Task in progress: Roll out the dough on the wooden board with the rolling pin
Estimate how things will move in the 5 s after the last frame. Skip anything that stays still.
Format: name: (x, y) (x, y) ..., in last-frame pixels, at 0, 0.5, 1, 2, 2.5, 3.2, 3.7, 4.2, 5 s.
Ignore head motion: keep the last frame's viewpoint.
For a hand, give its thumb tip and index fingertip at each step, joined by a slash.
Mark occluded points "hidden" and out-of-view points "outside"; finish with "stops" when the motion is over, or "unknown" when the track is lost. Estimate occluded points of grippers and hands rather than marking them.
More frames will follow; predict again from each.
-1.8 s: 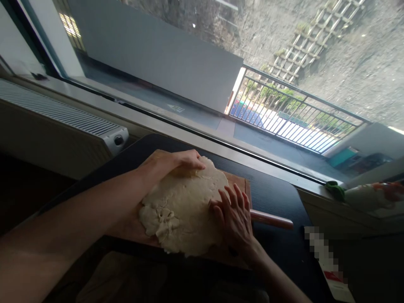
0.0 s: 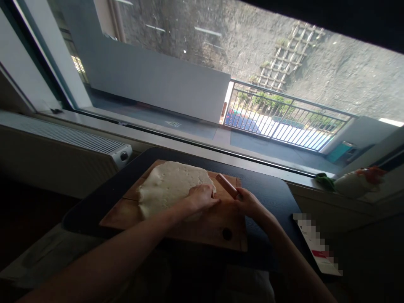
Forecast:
flat sheet of pale dough: (175, 189) (176, 189) (173, 190) (175, 195) (176, 201) (174, 199) (175, 199) (177, 189) (176, 194)
wooden rolling pin: (240, 199) (242, 202) (226, 200) (229, 194) (225, 186) (225, 186) (226, 182) (227, 182) (235, 195)
left hand: (219, 198)/(213, 197) (214, 195)/(212, 195) (209, 189)/(210, 192) (174, 158)/(162, 160) (182, 161)/(174, 164) (186, 167)/(178, 168) (184, 164)/(182, 163) (178, 225)/(181, 212) (191, 167)/(187, 168)
right hand: (235, 200)/(233, 197) (238, 204)/(235, 201) (210, 188)/(211, 183) (210, 176)/(211, 176) (206, 171)/(208, 165) (205, 171)/(207, 164) (209, 166)/(213, 159) (212, 162)/(214, 159) (224, 193)/(224, 190)

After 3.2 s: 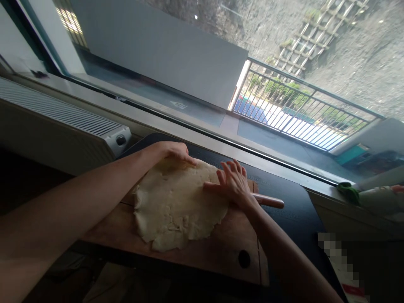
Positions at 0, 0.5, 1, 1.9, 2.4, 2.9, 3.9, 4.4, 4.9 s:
flat sheet of pale dough: (180, 204) (180, 203) (185, 196) (183, 201) (184, 189) (178, 198) (177, 204) stops
wooden rolling pin: (244, 195) (243, 188) (245, 188) (257, 210) (255, 210) (246, 197) (244, 213) (242, 224) (242, 206)
left hand: (196, 165)/(186, 164) (195, 161)/(191, 158) (185, 247)/(190, 229) (205, 168)/(198, 167) (180, 164)/(174, 164) (150, 178)/(146, 168) (182, 182)/(182, 174) unknown
right hand: (220, 172)/(222, 163) (224, 165)/(229, 157) (229, 162)/(230, 156) (243, 206)/(243, 201) (242, 206)/(243, 199) (239, 199)/(241, 201) (214, 191)/(219, 178) (208, 198)/(213, 182) (215, 187)/(219, 175)

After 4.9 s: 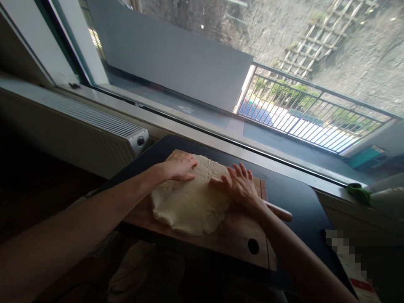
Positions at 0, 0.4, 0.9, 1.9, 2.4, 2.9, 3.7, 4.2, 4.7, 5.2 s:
flat sheet of pale dough: (190, 196) (190, 195) (190, 197) (194, 185) (188, 192) (197, 196) (187, 194) (187, 193) (187, 193) (187, 197)
wooden rolling pin: (250, 199) (250, 197) (249, 194) (268, 198) (260, 201) (268, 203) (260, 209) (247, 203) stops
left hand: (196, 177)/(194, 171) (196, 158)/(189, 154) (199, 161)/(198, 160) (212, 163)/(205, 163) (180, 175)/(176, 169) (218, 173)/(218, 166) (213, 162)/(214, 162) (215, 161)/(222, 155) (207, 154)/(205, 164) (190, 157)/(184, 157)
right hand: (225, 182)/(228, 172) (225, 180)/(229, 172) (225, 177)/(229, 169) (263, 203)/(262, 199) (255, 203)/(254, 200) (263, 206)/(262, 202) (250, 209)/(248, 203) (224, 171)/(223, 160) (215, 158)/(212, 162) (215, 158)/(213, 159)

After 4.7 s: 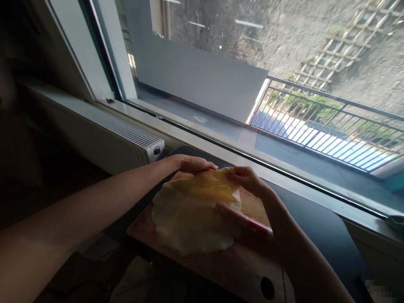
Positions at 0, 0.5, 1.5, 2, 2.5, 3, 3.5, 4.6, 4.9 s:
flat sheet of pale dough: (196, 210) (196, 212) (197, 206) (197, 206) (196, 206) (195, 205) (197, 206) (190, 196) (194, 194)
wooden rolling pin: (260, 229) (260, 229) (264, 234) (275, 223) (275, 233) (273, 240) (277, 228) (248, 227) (254, 211)
left hand: (220, 170)/(216, 179) (202, 170)/(196, 170) (188, 173)/(182, 171) (192, 176)/(180, 176) (215, 253)/(212, 241) (214, 241)/(215, 242) (216, 228)/(217, 229) (206, 213)/(207, 210) (201, 213)/(201, 211)
right hand: (228, 175)/(224, 178) (227, 172)/(225, 173) (242, 224)/(243, 224) (240, 191)/(241, 184) (235, 201)/(237, 190) (235, 198)/(237, 186) (261, 223)/(258, 211) (235, 206)/(239, 202) (239, 195)/(242, 188)

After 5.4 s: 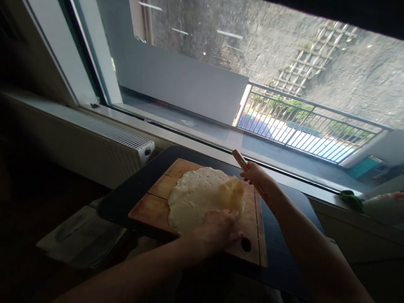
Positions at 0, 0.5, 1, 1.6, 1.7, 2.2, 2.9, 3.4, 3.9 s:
wooden rolling pin: (251, 176) (265, 211) (260, 199) stops
left hand: (238, 225)/(235, 220) (218, 178)/(216, 175) (222, 175)/(220, 173) (233, 188)/(236, 188) (232, 188)/(232, 189) (225, 194)/(232, 190) (225, 192)/(229, 190) (231, 195)/(234, 190) (230, 196)/(235, 192)
right hand: (240, 175)/(243, 171) (251, 205)/(252, 203) (249, 198)/(249, 195) (247, 198)/(250, 193) stops

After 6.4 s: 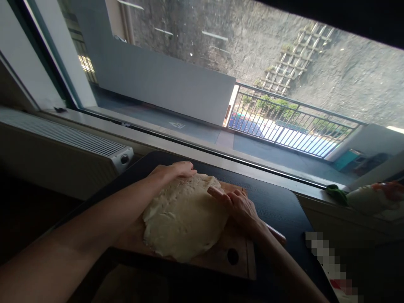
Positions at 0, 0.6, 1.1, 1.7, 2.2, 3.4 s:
wooden rolling pin: (246, 214) (242, 204) (241, 190) (239, 188) (239, 196) (241, 191)
right hand: (226, 194)/(225, 197) (219, 186)/(223, 179) (215, 177)/(217, 179) (214, 179)/(218, 175) (213, 188)/(218, 181) (213, 179)/(219, 176)

